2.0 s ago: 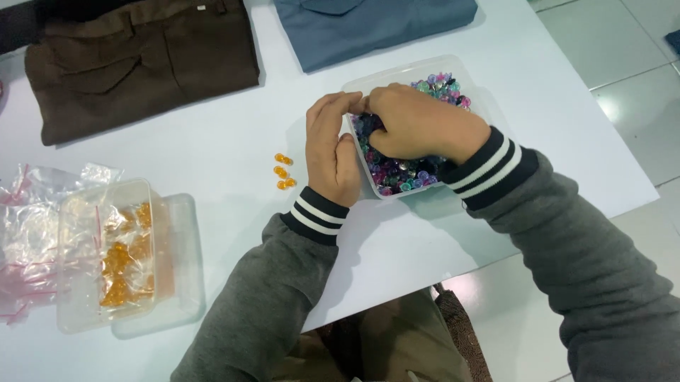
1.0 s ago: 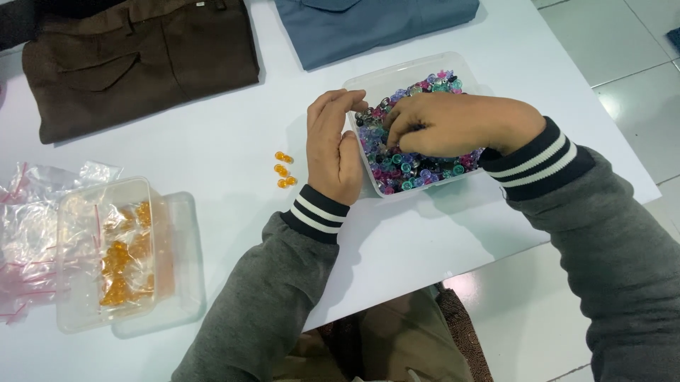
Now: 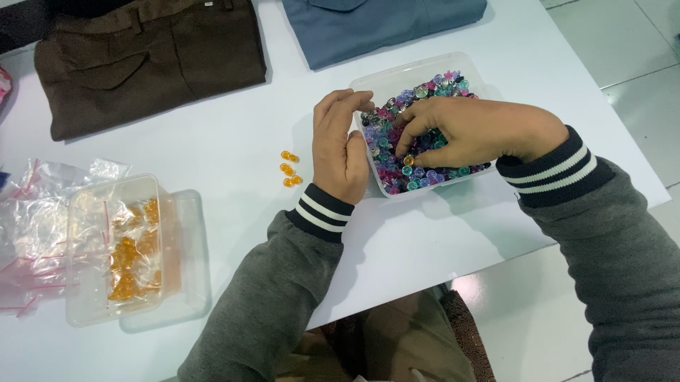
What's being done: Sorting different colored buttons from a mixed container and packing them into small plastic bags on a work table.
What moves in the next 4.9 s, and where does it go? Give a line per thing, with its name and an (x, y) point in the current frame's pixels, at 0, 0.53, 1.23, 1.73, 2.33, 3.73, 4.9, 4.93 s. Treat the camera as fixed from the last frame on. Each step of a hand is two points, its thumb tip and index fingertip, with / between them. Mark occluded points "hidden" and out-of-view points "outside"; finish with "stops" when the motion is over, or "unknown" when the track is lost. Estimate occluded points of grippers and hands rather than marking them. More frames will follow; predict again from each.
orange button: (408, 160) (399, 163) (421, 114) (392, 119) (351, 106) (354, 107) hidden hidden
left hand: (353, 135)/(373, 95) (353, 135)/(373, 95) (372, 135)/(385, 111) (388, 121)/(396, 126) (346, 114)/(362, 123) (344, 113)/(362, 116) (348, 110)/(366, 107) (348, 110)/(366, 107)
right hand: (417, 162)/(399, 161) (407, 164)/(396, 165) (420, 127)/(418, 111) (398, 140)/(396, 123) (393, 125)/(380, 130) (408, 135)/(378, 151) (419, 138)/(394, 158) (421, 135)/(401, 156)

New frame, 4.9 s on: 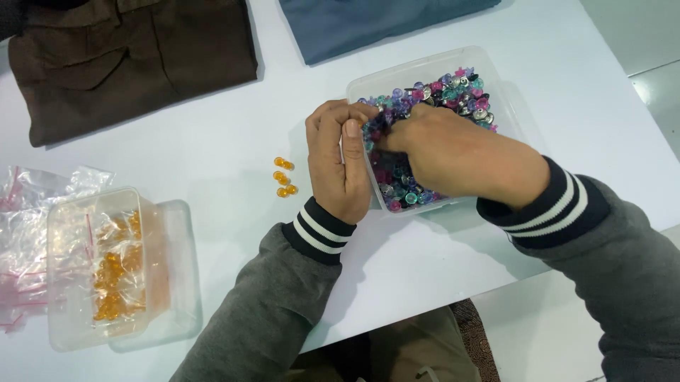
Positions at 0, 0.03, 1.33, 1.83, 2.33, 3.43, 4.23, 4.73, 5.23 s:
orange button: hidden hidden hidden (363, 128) (361, 130) (374, 138) (368, 138) (370, 138) (371, 132)
left hand: (349, 126)/(370, 119) (349, 126)/(370, 119) (350, 132)/(370, 129) (354, 148)/(358, 139) (350, 151)/(353, 138) (365, 153)/(367, 142) (364, 151)/(365, 137) (367, 152)/(366, 137) (361, 149)/(363, 135)
right hand: (430, 149)/(401, 170) (432, 146)/(408, 167) (411, 152)/(401, 142) (428, 163)/(419, 140) (398, 137)/(393, 125) (421, 130)/(415, 113) (393, 154)/(387, 145) (392, 162)/(385, 151) (384, 146)/(377, 133)

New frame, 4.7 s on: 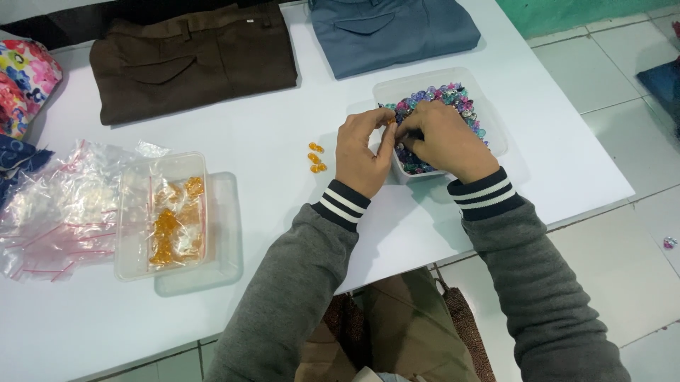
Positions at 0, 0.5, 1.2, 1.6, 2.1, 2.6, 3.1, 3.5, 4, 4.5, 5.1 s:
orange button: (391, 122) (393, 117) (358, 146) (311, 181) stops
orange button: hidden (405, 114) (384, 134) (332, 173) (327, 178) stops
left hand: (393, 125)/(394, 113) (390, 122)/(393, 110) (356, 153)/(358, 144) (313, 188)/(312, 183) (318, 188)/(315, 183) (306, 189)/(311, 174) (302, 179)/(311, 156) (300, 169)/(307, 142) (305, 187)/(299, 158) (274, 322)/(258, 290) (55, 279)/(4, 261)
right hand: (406, 144)/(399, 138) (407, 119)/(403, 108) (384, 139)/(385, 133) (335, 182)/(337, 177) (330, 189)/(331, 182) (347, 179)/(331, 175) (343, 180)/(327, 169) (343, 173)/(330, 154) (344, 185)/(332, 152) (308, 296)/(313, 288) (185, 376)/(187, 364)

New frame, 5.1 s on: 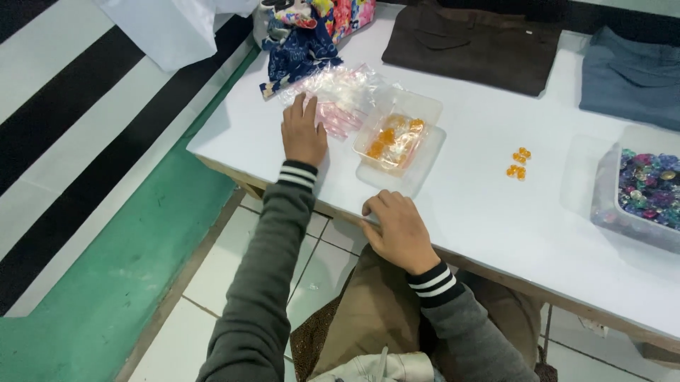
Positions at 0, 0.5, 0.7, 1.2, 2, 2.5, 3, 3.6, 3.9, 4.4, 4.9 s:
small clear zip bag: hidden hidden (311, 106) (310, 102) (459, 153) (572, 100) (533, 103) (542, 114) (543, 111) (532, 113) (538, 115)
left hand: (320, 126)/(314, 99) (320, 114)/(319, 114) (323, 111)/(320, 115) (314, 115)/(311, 97) (448, 157)/(451, 151) (548, 109)/(548, 107) (533, 106)/(532, 114) (540, 118)/(541, 118) (531, 121)/(543, 90) (522, 127)/(536, 106) (522, 124)/(540, 103)
right hand: (362, 222)/(366, 217) (362, 221)/(367, 217) (363, 223)/(367, 218) (367, 221)/(369, 217) (454, 165)/(484, 133) (577, 103)/(571, 105) (536, 120)/(539, 107) (546, 126)/(558, 92) (555, 120)/(555, 98) (536, 127)/(536, 115) (547, 117)/(540, 112)

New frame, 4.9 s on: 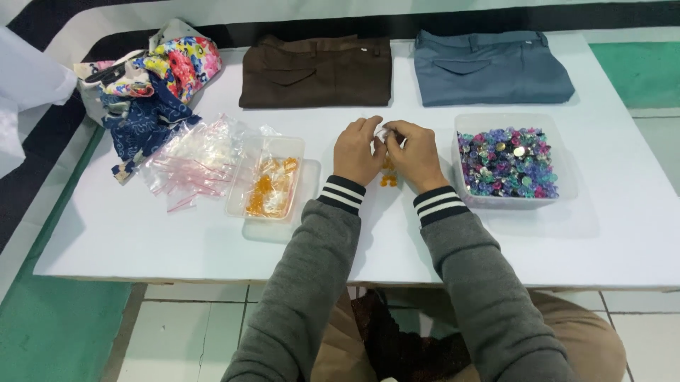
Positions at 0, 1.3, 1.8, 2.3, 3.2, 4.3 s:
pair of orange buttons: (391, 161) (391, 161) (391, 161) (391, 161) (399, 132) hidden
left hand: (375, 141)/(381, 120) (387, 149)/(388, 121) (390, 151)/(388, 124) (390, 147)/(382, 123) (387, 147)/(378, 122) (384, 143)/(374, 121)
right hand: (388, 133)/(382, 129) (395, 134)/(387, 126) (395, 134)/(389, 128) (399, 133)/(394, 132) (397, 135)/(394, 128) (387, 167)/(382, 175)

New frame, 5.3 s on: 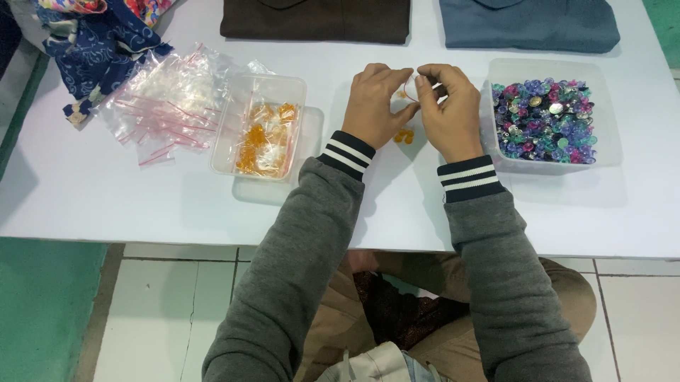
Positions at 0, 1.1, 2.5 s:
pair of orange buttons: (405, 133) (409, 110) (416, 84)
left hand: (418, 102)/(412, 75) (403, 96)/(393, 67) (417, 106)/(411, 75)
right hand: (422, 77)/(417, 74) (416, 116)/(407, 111) (420, 83)/(418, 78)

